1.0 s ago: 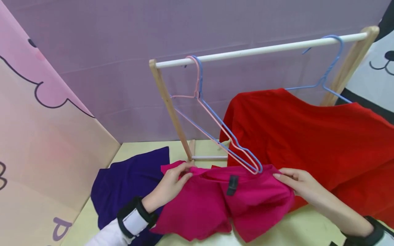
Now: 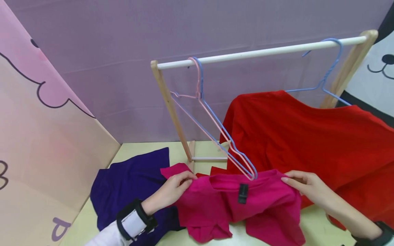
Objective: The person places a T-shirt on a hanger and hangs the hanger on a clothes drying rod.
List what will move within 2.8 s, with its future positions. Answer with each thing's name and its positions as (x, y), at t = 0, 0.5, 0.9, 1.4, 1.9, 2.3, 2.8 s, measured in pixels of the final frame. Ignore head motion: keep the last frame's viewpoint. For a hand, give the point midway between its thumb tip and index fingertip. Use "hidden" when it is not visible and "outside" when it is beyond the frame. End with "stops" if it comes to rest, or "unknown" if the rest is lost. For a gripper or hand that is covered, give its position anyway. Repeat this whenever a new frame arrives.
left hand: (197, 180) (209, 184) (207, 183) (207, 184) stops
right hand: (282, 179) (274, 174) (244, 159) (231, 155) (231, 149) (240, 134) unknown

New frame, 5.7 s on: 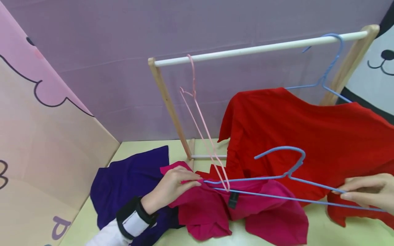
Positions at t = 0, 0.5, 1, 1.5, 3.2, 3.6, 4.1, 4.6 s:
magenta T-shirt: hidden (240, 209) (239, 208) (238, 210) (231, 204) (231, 206) (232, 207) (233, 211)
blue wire hanger: hidden (260, 183) (231, 187) (220, 187) (199, 177) (195, 179) (212, 189) (220, 191)

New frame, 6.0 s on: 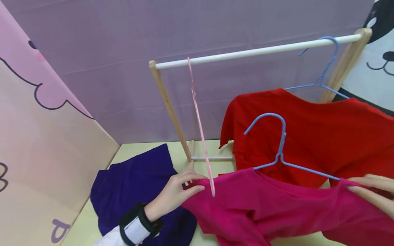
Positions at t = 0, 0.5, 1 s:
magenta T-shirt: (286, 212) (289, 173) (292, 142)
blue wire hanger: (281, 163) (289, 116) (297, 75)
left hand: (207, 184) (199, 181) (193, 185)

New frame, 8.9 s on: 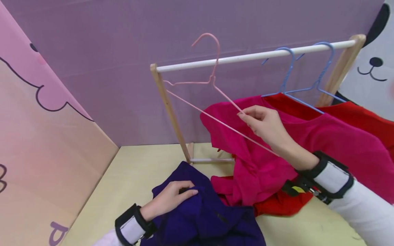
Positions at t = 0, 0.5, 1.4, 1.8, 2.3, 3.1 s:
pink wire hanger: (214, 100) (259, 120) (302, 176) (290, 180) (273, 185) (246, 184)
left hand: (198, 193) (194, 187) (187, 177) (197, 181) (206, 188) (206, 190)
right hand: (240, 116) (288, 137) (342, 179) unknown

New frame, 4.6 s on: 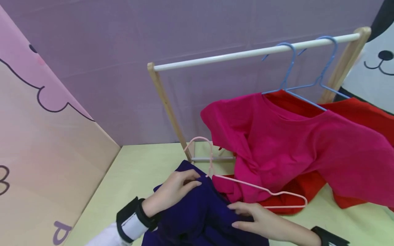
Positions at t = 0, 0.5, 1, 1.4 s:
dark purple T-shirt: (203, 215) (209, 211) (218, 206) (218, 209)
pink wire hanger: (212, 178) (200, 173) (203, 175) (208, 176)
left hand: (202, 182) (190, 180) (193, 182) (197, 181)
right hand: (231, 216) (273, 210) (287, 195) (275, 191)

